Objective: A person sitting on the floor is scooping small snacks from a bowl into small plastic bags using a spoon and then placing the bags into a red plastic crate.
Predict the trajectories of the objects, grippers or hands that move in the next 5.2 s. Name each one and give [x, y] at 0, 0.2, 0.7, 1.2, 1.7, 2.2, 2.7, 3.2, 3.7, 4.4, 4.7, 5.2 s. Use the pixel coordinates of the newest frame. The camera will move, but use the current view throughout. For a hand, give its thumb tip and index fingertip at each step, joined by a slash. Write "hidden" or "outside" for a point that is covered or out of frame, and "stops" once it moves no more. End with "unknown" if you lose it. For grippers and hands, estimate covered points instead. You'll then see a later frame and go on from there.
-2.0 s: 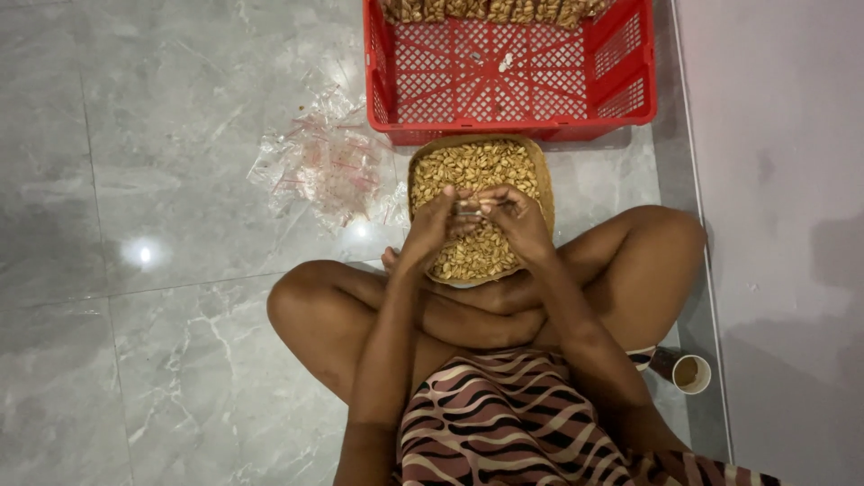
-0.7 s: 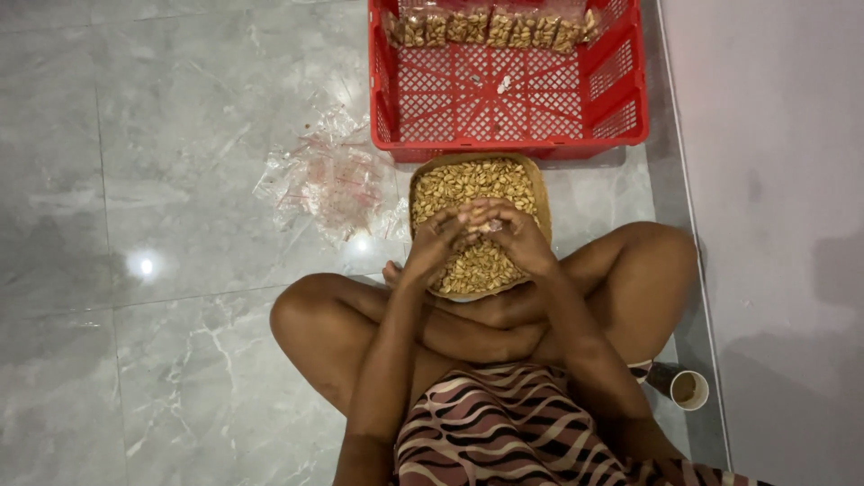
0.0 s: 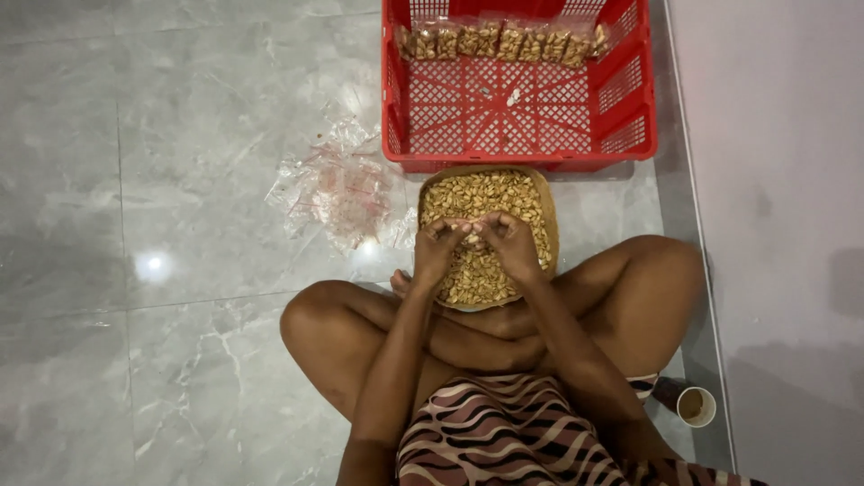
small clear snack bag: [474, 236] [473, 235] [473, 222] [474, 234] [467, 214] [468, 219] [533, 112] [593, 35] [598, 45] [591, 33] [575, 51] [575, 51]
left hand: [475, 223]/[470, 220] [469, 217]/[469, 216] [473, 224]/[467, 209] [471, 215]/[466, 213] [465, 212]/[455, 190] [464, 208]/[460, 204] [444, 190]/[448, 181] [448, 189]/[451, 182] [452, 191]/[455, 183] [456, 191]/[458, 184] [444, 194]/[454, 213] [410, 180]/[416, 174]
right hand: [474, 224]/[477, 223] [476, 220]/[479, 217] [480, 229]/[483, 208] [474, 219]/[479, 222] [476, 235]/[479, 186] [466, 210]/[470, 204] [546, 112]/[533, 100] [592, 25]/[590, 33] [603, 45]/[602, 36] [599, 6]/[597, 24] [581, 102]/[581, 83] [526, 252]/[517, 234]

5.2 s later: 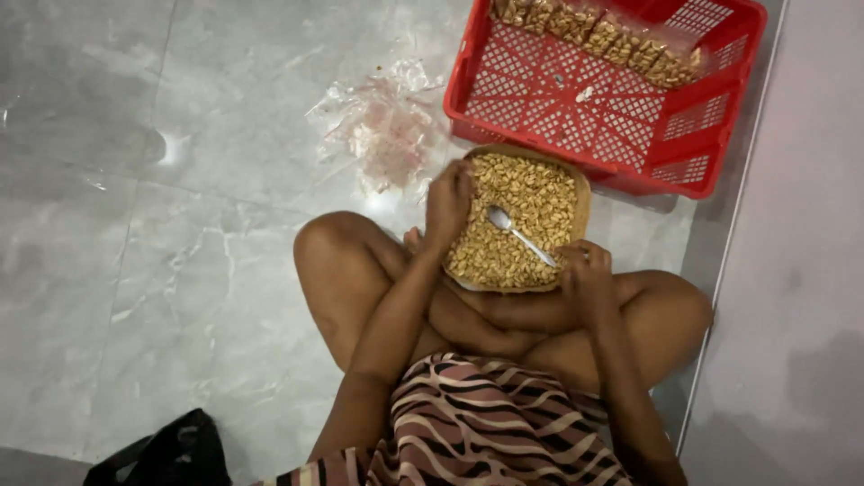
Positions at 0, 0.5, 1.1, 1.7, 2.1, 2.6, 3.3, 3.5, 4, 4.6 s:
small clear snack bag: hidden hidden [424, 192] [491, 219] [488, 218] [483, 214] [494, 224] [501, 233] [505, 234] [500, 229]
left hand: [466, 173]/[473, 168] [412, 202]/[405, 194] [418, 188]/[414, 172] [482, 215]/[478, 194] [486, 220]/[477, 192] [476, 214]/[478, 201] [486, 225]/[480, 202] [503, 228]/[499, 221] [502, 242]/[500, 238] [493, 227]/[482, 202]
right hand: [562, 266]/[556, 247] [528, 290]/[517, 273] [516, 287]/[506, 270] [509, 212]/[508, 212] [504, 215]/[501, 217] [495, 217]/[490, 221] [509, 226]/[511, 220] [503, 229]/[508, 228] [518, 229]/[519, 223] [508, 242]/[508, 234]

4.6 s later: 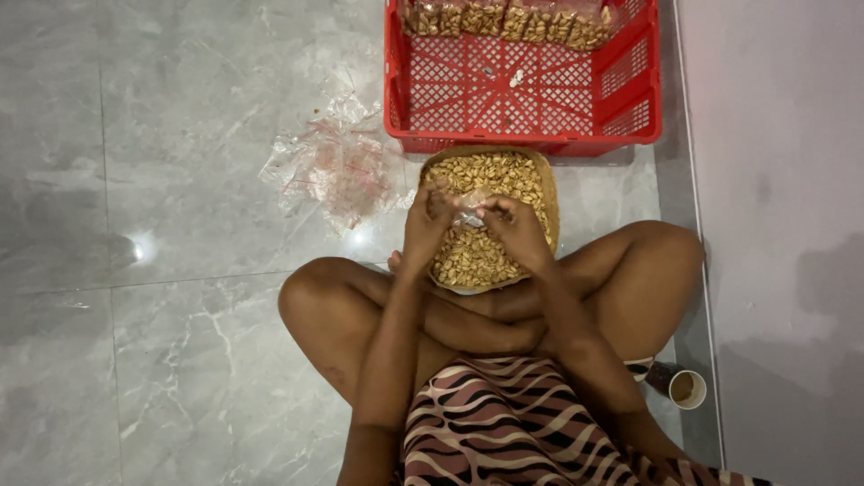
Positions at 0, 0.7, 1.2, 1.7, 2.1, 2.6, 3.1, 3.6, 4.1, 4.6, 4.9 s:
small clear snack bag: [470, 204] [473, 209] [469, 206] [449, 194] [444, 190] [444, 189] [449, 194] [462, 204] [461, 199] [461, 200] [465, 205]
metal spoon: [479, 223] hidden hidden [495, 231] [492, 235] [508, 193] [507, 206] [509, 200] [512, 185] [501, 228] [517, 204]
left hand: [462, 202]/[448, 181] [481, 220]/[481, 184] [477, 213]/[476, 183] [468, 196]/[455, 167] [463, 192]/[449, 165] [465, 193]/[449, 165] [470, 198]/[457, 169] [485, 208]/[474, 181] [486, 209]/[475, 179] [479, 203]/[465, 171] [481, 206]/[473, 180]
right hand: [480, 216]/[479, 208] [480, 209]/[485, 209] [480, 211]/[479, 188] [509, 240]/[512, 236] [502, 246]/[510, 243] [523, 222]/[514, 192] [523, 219]/[517, 206] [523, 211]/[514, 193] [529, 203]/[521, 192] [512, 234]/[507, 232] [530, 211]/[530, 207]

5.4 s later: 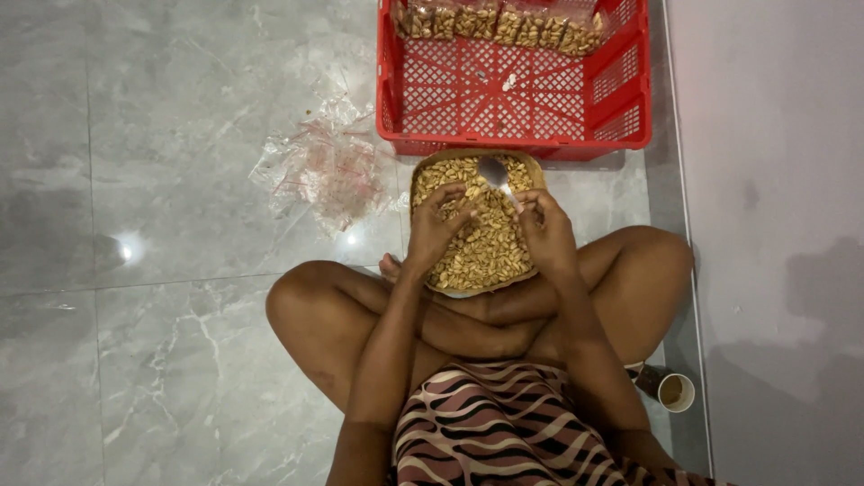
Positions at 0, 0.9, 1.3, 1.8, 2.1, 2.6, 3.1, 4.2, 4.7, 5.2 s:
metal spoon: [508, 192] [523, 224] [553, 189] [487, 232] [499, 215] [494, 197] [511, 232] [486, 217] [492, 228] [495, 225]
left hand: [477, 212]/[465, 185] [482, 215]/[474, 170] [460, 199]/[448, 166] [458, 199]/[449, 173] [465, 202]/[454, 175] [475, 216]/[464, 182] [457, 194]/[460, 173] [454, 190]/[464, 181] [477, 206]/[466, 183] [469, 201]/[463, 183]
right hand: [525, 208]/[517, 200] [499, 209]/[498, 208] [550, 183]/[560, 176] [496, 239]/[492, 236] [514, 225]/[506, 219] [515, 210]/[500, 195] [523, 242]/[521, 237] [486, 215]/[487, 208] [501, 242]/[511, 237] [504, 218]/[504, 223]

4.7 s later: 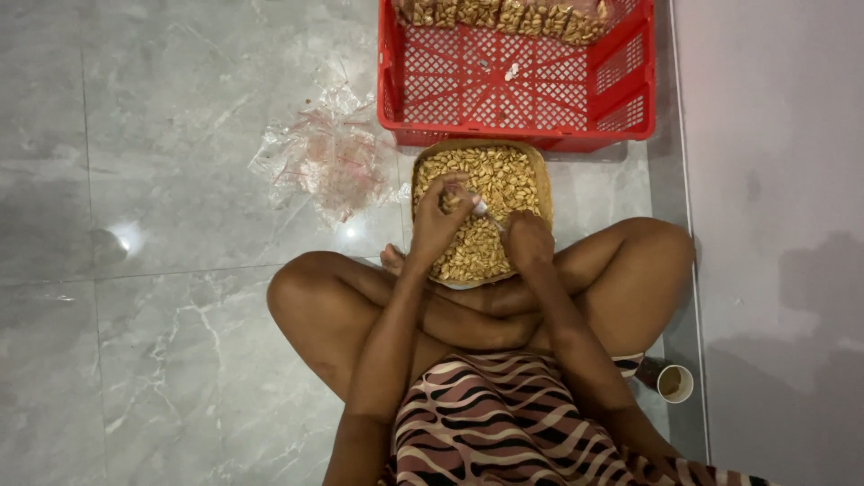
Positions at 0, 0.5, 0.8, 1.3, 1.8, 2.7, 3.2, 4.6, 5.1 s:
small clear snack bag: [454, 200] [449, 197] [450, 198] [455, 203] [449, 196] [476, 205] [480, 209] stops
metal spoon: [494, 220] [497, 217] [496, 218] [499, 194] [514, 221] hidden hidden hidden hidden
left hand: [480, 197]/[469, 174] [472, 192]/[466, 174] [471, 191]/[467, 173] [477, 196]/[469, 182] [471, 193]/[466, 175] [484, 203]/[480, 183] [474, 196]/[471, 195] [466, 191]/[477, 189] [455, 191]/[469, 193]
right hand: [503, 233]/[512, 228] [506, 210]/[506, 215] [507, 227]/[503, 217] [517, 209]/[508, 191] [526, 232]/[527, 224] [480, 200]/[481, 192] [484, 192]/[481, 191] [494, 188]/[485, 190] [490, 183]/[483, 193]

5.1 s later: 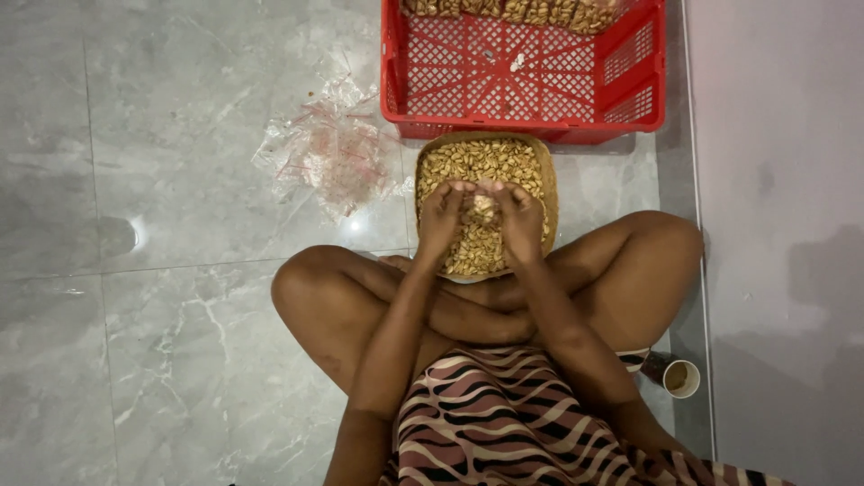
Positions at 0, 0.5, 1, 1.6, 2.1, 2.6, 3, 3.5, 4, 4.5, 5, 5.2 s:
small clear snack bag: [483, 205] [486, 182] [484, 191] [484, 198] [482, 197] [486, 196] [487, 197] [479, 191] [469, 198] [473, 200] [481, 192] [478, 191]
left hand: [459, 184]/[473, 187] [475, 193]/[469, 185] [483, 200]/[474, 189] [483, 194]/[477, 198] [481, 191]/[479, 199] [484, 192]/[485, 198] [488, 195]/[488, 201] [474, 187]/[475, 194] [481, 186]/[477, 205] [461, 178]/[479, 177] [480, 192]/[474, 169] [483, 192]/[475, 170]
right hand: [495, 176]/[488, 187] [485, 193]/[487, 190] [485, 203]/[488, 206] [486, 199]/[491, 196] [483, 199]/[490, 195] [487, 202]/[489, 195] [493, 199]/[501, 177] [483, 201]/[481, 204] [468, 217]/[468, 233] [477, 207]/[472, 230] [507, 186]/[485, 220] [496, 193]/[488, 215]

